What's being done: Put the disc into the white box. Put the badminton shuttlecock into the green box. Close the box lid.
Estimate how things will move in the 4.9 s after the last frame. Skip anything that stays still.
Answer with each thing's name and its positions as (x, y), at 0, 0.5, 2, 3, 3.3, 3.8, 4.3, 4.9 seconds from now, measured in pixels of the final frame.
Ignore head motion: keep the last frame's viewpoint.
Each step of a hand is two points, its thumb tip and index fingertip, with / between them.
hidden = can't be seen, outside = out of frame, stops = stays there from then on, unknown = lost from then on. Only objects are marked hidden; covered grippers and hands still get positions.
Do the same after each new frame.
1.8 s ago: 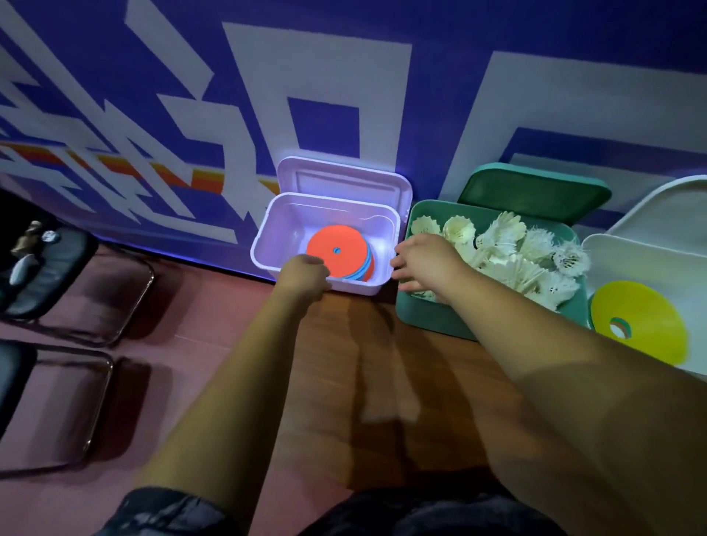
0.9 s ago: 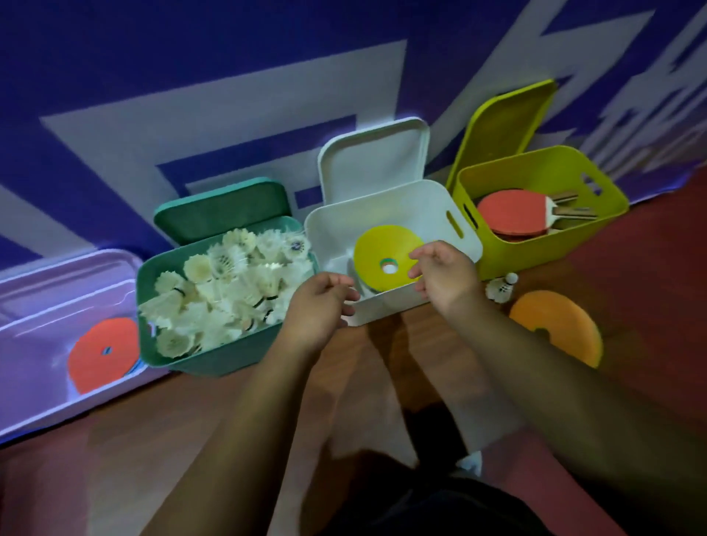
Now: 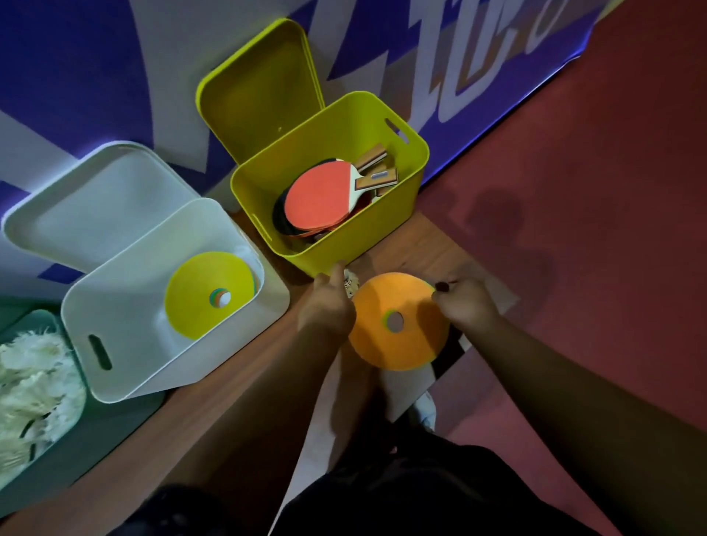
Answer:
orange disc: (395, 320) (389, 329) (207, 293) stops
white shuttlecock: (350, 283) (350, 283) hidden (151, 433) outside outside hidden hidden
left hand: (347, 301)/(342, 263) (341, 332)/(340, 346) (205, 384)/(206, 374) (107, 472)/(118, 466) outside outside outside outside
right hand: (435, 297)/(449, 299) (432, 297)/(421, 294) (306, 302)/(302, 303) (108, 442)/(112, 443) outside outside outside outside

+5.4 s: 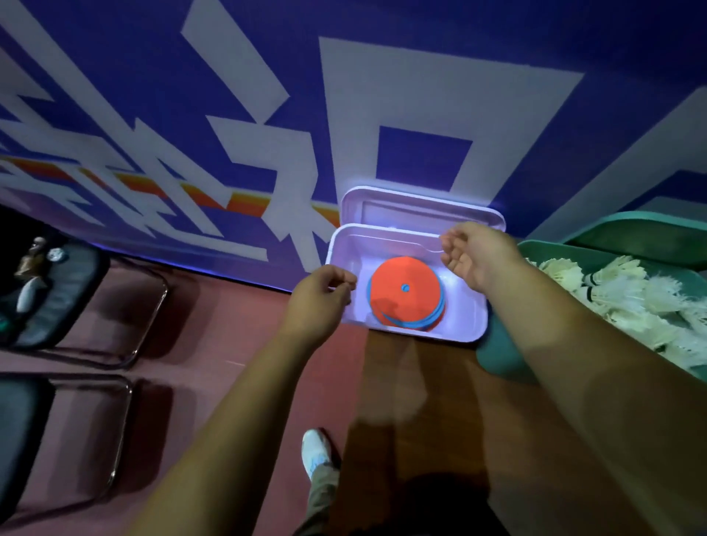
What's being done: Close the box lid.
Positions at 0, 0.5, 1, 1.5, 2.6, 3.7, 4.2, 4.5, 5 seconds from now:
purple lid with handle: (421, 212) (418, 214) (404, 214) (403, 254) (404, 278) stops
green lid: (646, 240) (646, 240) (646, 240) (646, 240) (646, 240) (687, 240) (653, 259) (625, 285) (581, 304)
left hand: (342, 286)/(353, 286) (351, 235)/(359, 241) (340, 224)/(350, 225) (325, 254)/(326, 276) (335, 306)/(318, 308) (542, 293)/(535, 294) (578, 226)/(547, 247) (541, 296)/(543, 301) (531, 323)/(507, 314)
right hand: (454, 231)/(452, 231) (460, 213)/(454, 213) (463, 208)/(454, 212) (451, 290)/(446, 291) (464, 349)/(449, 358) outside outside outside outside

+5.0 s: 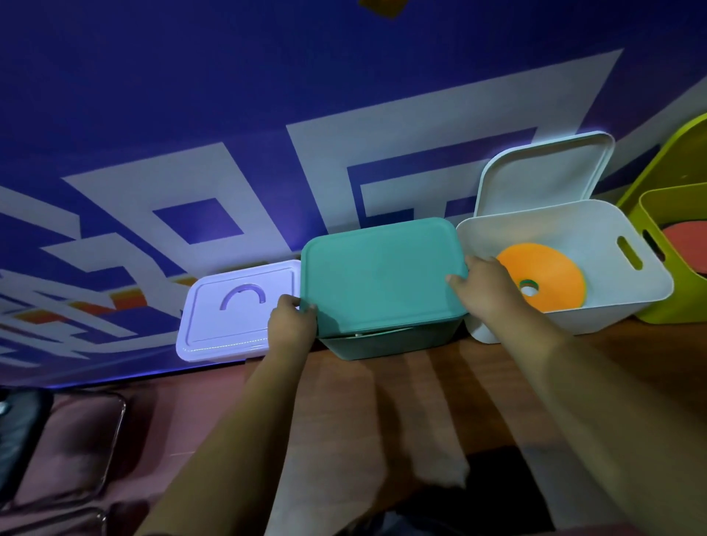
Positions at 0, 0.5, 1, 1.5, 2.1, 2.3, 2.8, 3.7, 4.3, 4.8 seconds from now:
white lid: (544, 175) (544, 175) (544, 175) (544, 175) (544, 175) (544, 175) (544, 175) (544, 175) (544, 181) (536, 204)
left hand: (312, 306)/(301, 307) (324, 306)/(305, 312) (325, 306)/(310, 266) (331, 313)/(309, 268) (339, 316)/(308, 247) (338, 315)/(309, 250) (374, 314)/(354, 275) (402, 319)/(389, 292) (506, 263)/(464, 234) (503, 230)/(505, 204)
right hand: (450, 272)/(460, 266) (456, 270)/(471, 267) (451, 271)/(466, 269) (437, 274)/(465, 269) (415, 264)/(438, 249) (419, 270)/(439, 254) (451, 280)/(453, 268) (549, 167)/(536, 133) (570, 126)/(562, 148) (671, 173)/(657, 169)

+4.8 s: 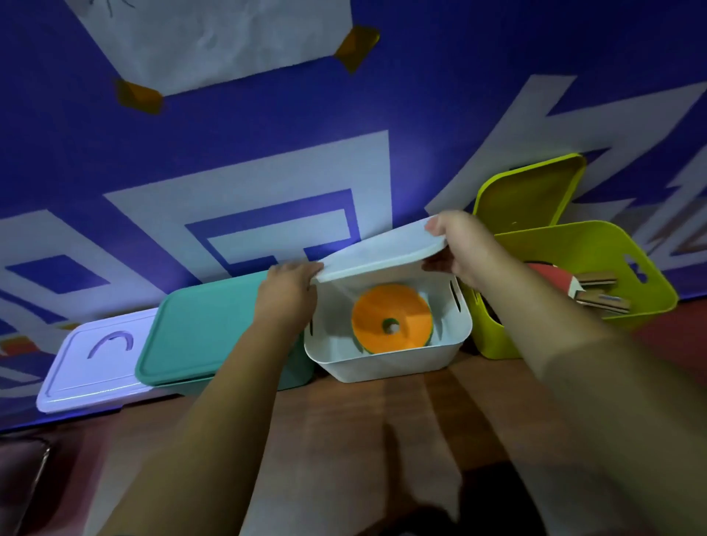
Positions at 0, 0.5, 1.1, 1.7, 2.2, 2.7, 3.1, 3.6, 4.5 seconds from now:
white lid: (379, 251) (386, 298) (384, 302) (383, 303) (382, 304) (379, 301) stops
left hand: (311, 284)/(318, 259) (356, 361)/(346, 337) (348, 362)/(356, 330) (352, 355)/(317, 338) (339, 351)/(315, 345) (347, 357)/(321, 352) (336, 368)/(315, 348) (340, 361)/(310, 346) (372, 343)/(348, 306)
right hand: (431, 235)/(425, 231) (456, 299)/(464, 287) (442, 316)/(465, 297) (447, 317)/(460, 285) (448, 319)/(455, 292) (448, 315)/(455, 289) (448, 318)/(455, 292) (446, 316)/(449, 293) (410, 324)/(420, 296)

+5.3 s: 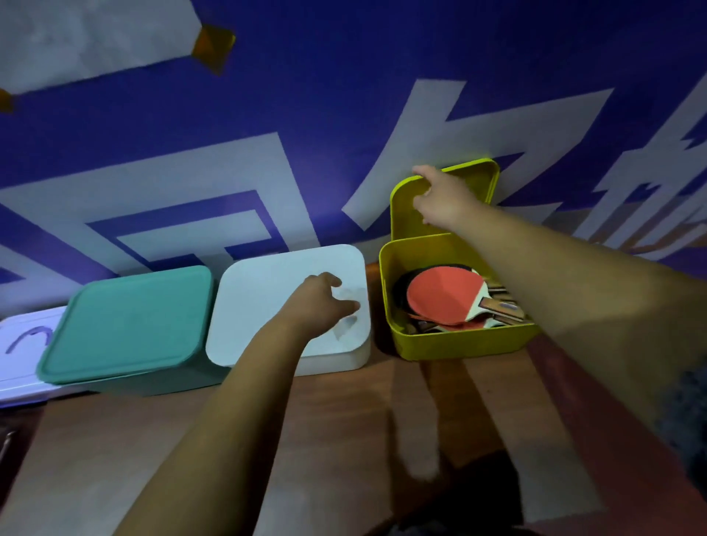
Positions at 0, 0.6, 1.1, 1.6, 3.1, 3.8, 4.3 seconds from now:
yellow lid: (442, 200) (453, 203) (474, 244) (468, 286) (454, 281) stops
left hand: (357, 301)/(340, 278) (389, 267)/(370, 257) (461, 285)/(465, 255) (477, 351)/(484, 300) (431, 277)/(385, 271) (410, 272)/(378, 258) (426, 282)/(377, 257)
right hand: (418, 200)/(413, 174) (453, 159)/(461, 172) (566, 236)/(553, 220) (562, 278)/(561, 269) (531, 262)/(538, 260) (533, 260)/(540, 258) (524, 256)/(530, 230)

